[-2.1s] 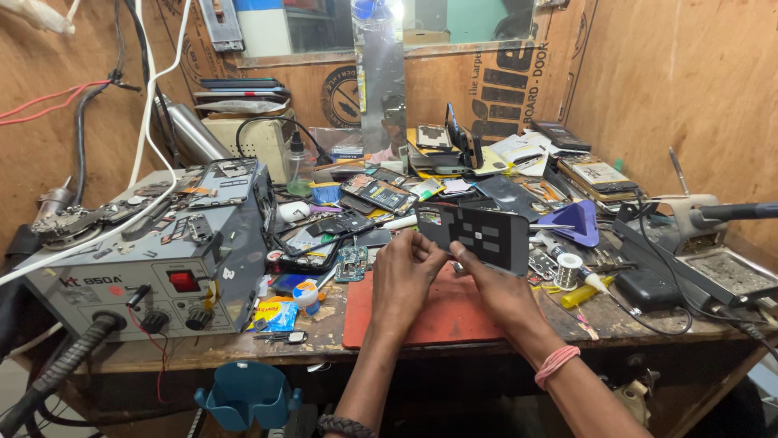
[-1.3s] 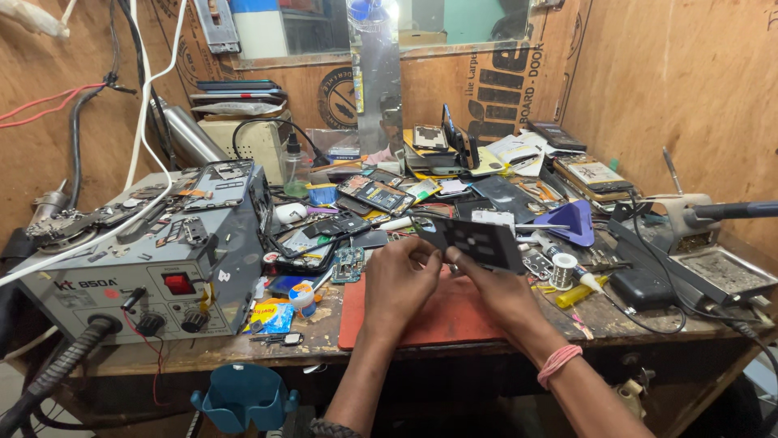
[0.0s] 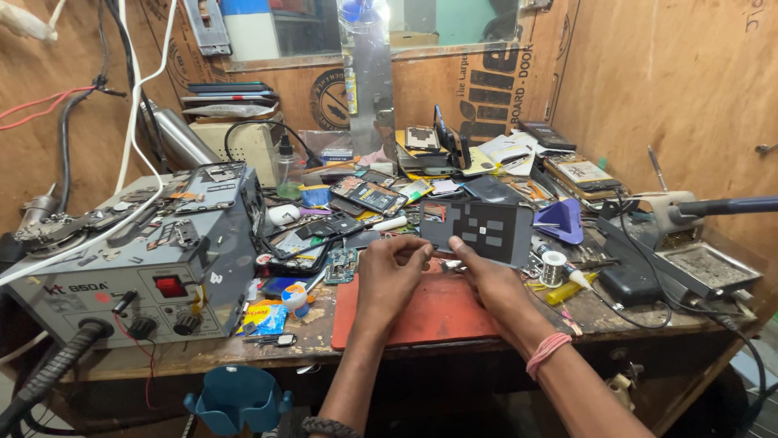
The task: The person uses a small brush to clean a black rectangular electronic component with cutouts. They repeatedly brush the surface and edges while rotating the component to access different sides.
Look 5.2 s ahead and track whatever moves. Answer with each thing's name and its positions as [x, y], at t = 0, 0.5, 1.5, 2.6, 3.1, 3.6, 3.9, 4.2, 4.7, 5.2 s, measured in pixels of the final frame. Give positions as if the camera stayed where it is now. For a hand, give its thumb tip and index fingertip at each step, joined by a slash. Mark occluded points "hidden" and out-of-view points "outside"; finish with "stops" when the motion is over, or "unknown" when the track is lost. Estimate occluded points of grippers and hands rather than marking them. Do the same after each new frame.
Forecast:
black phone back cover with cutouts: [475, 230] [461, 238] [469, 232] [461, 235] [464, 236] [469, 236] [475, 230] [488, 227] [469, 233] [470, 234]
right hand: [457, 245]/[454, 271] [445, 252]/[437, 268] [451, 245]/[458, 271] [451, 276]/[438, 246] [448, 248]/[445, 260] [448, 248]/[448, 279] [454, 241]/[469, 276] [464, 235]/[471, 265] [451, 243]/[473, 280] [449, 243]/[461, 281]

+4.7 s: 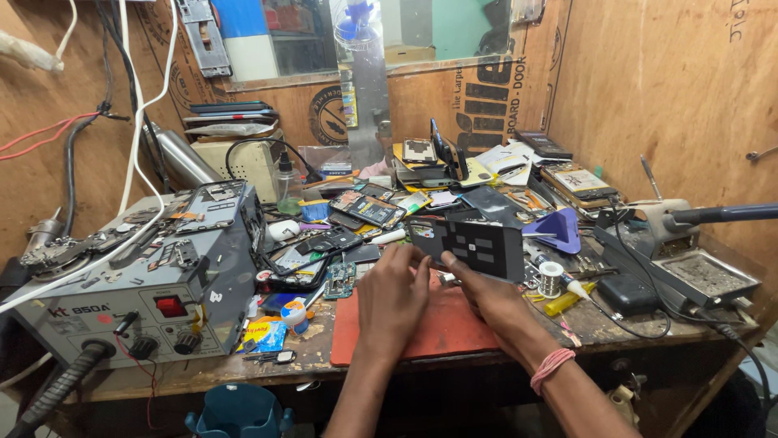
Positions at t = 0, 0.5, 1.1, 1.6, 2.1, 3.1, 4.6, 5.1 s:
black phone back cover with cutouts: [466, 248] [466, 249] [470, 247] [478, 241] [475, 243] [468, 246] [455, 252] [487, 246]
left hand: [428, 262]/[420, 265] [426, 260]/[418, 261] [417, 254]/[412, 258] [404, 244]/[407, 237] [425, 262]/[421, 251] [421, 248]/[413, 269] [423, 267]/[412, 273] [399, 245]/[398, 251]
right hand: [447, 258]/[471, 294] [446, 258]/[458, 296] [449, 257]/[465, 291] [458, 252]/[468, 285] [456, 254]/[474, 288] [451, 257]/[463, 291] [441, 267]/[437, 267] [466, 257]/[464, 284]

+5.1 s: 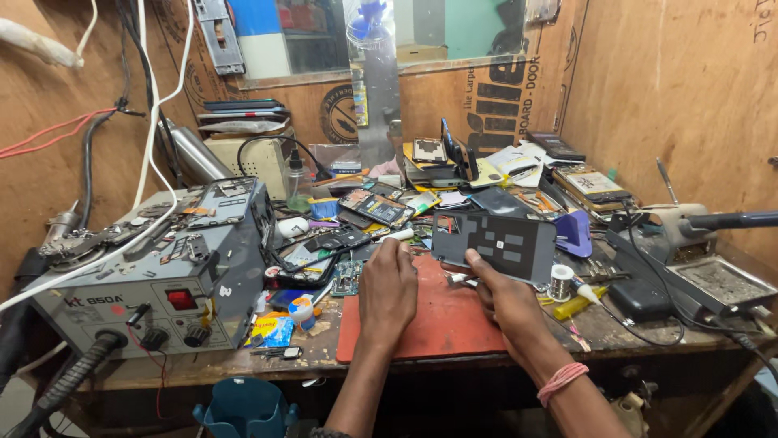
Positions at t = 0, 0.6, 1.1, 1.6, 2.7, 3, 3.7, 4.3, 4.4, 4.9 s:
black phone back cover with cutouts: [492, 245] [495, 242] [430, 217] [453, 236] [460, 235] [464, 237] [464, 234] [464, 227] [463, 227] [442, 217]
left hand: [404, 242]/[404, 248] [422, 269]/[422, 242] [414, 248]/[409, 242] [414, 246]/[420, 247] [424, 255]/[424, 245] [425, 255]/[427, 248] [422, 255]/[425, 252] [421, 251]/[425, 248] [421, 252]/[425, 249] [429, 258]/[421, 248]
right hand: [472, 256]/[469, 282] [473, 253]/[450, 269] [476, 250]/[454, 260] [447, 277]/[440, 273] [445, 279]/[443, 284] [446, 279]/[442, 281] [447, 278]/[444, 282] [451, 274]/[446, 279] [450, 273]/[445, 279] [457, 265]/[449, 268]

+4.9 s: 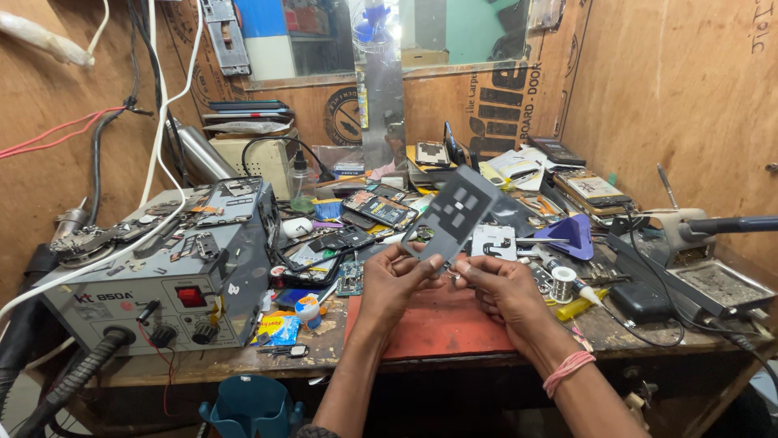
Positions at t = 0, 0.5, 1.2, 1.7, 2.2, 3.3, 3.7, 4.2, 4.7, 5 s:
black phone back cover with cutouts: [450, 218] [443, 220] [445, 221] [461, 230] [453, 225] [461, 227] [461, 226] [450, 219] [444, 217] [435, 220]
right hand: [464, 266]/[456, 269] [461, 267]/[456, 270] [460, 272]/[454, 272] [456, 283]/[456, 287] [462, 276]/[457, 280] [461, 281]/[460, 285] [466, 277]/[459, 279] [467, 272]/[460, 278] [468, 268]/[460, 273] [473, 256]/[472, 269]

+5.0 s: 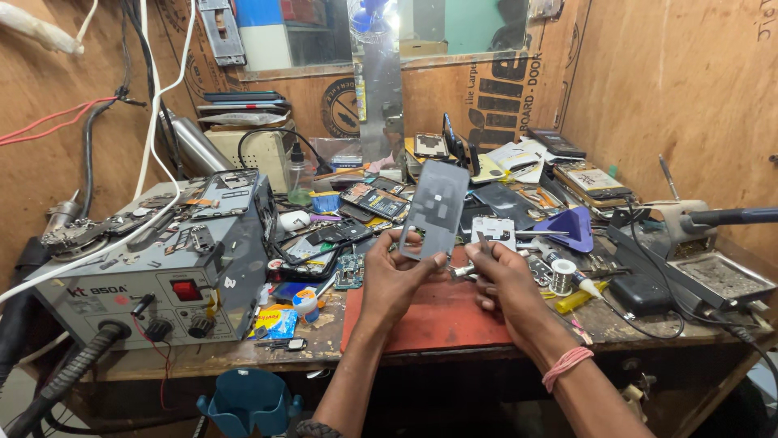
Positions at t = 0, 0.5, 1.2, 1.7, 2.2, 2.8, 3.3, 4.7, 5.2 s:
black phone back cover with cutouts: [434, 212] [455, 221] [440, 229] [433, 235] [441, 227] [447, 227] [444, 232] [461, 227] [492, 224]
left hand: [440, 256]/[419, 240] [455, 274]/[420, 209] [461, 289]/[462, 274] [462, 281]/[454, 278] [460, 279]/[452, 270] [454, 278]/[462, 272] [458, 282]/[452, 281] [461, 282]/[441, 268] [444, 260]/[443, 257]
right hand: [472, 248]/[471, 261] [468, 256]/[467, 263] [466, 258]/[472, 272] [464, 253]/[471, 277] [464, 253]/[467, 267] [464, 255]/[471, 277] [464, 259]/[475, 278] [456, 261]/[459, 276] [462, 254]/[471, 272]

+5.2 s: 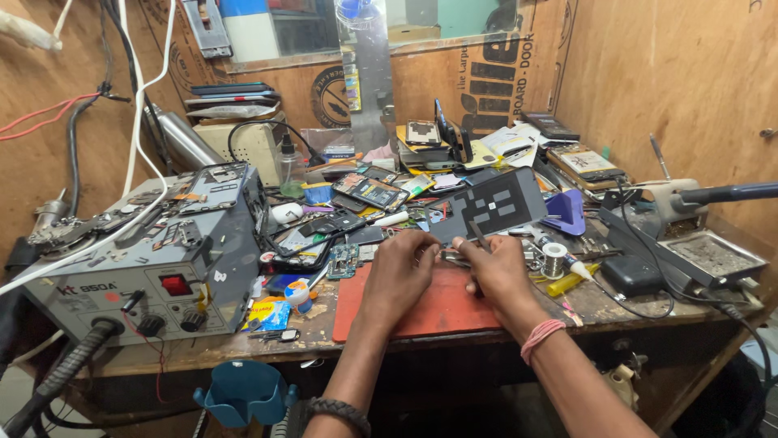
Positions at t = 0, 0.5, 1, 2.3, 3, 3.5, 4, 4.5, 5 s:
small thin dark brush tool: [481, 240] [475, 240] [465, 238] [474, 237] [467, 240] [469, 243] [472, 242] stops
left hand: [437, 247]/[436, 244] [439, 252]/[434, 253] [445, 246]/[421, 252] [435, 245]/[430, 246] [436, 246]/[416, 243] [441, 249]/[422, 248] [445, 252]/[427, 256] [444, 256]/[428, 257] [431, 245]/[431, 240]
right hand: [455, 241]/[464, 258] [449, 244]/[450, 254] [444, 246]/[442, 260] [452, 243]/[462, 262] [441, 246]/[444, 260] [442, 249]/[444, 255] [446, 245]/[448, 261] [446, 244]/[452, 261] [452, 240]/[460, 259]

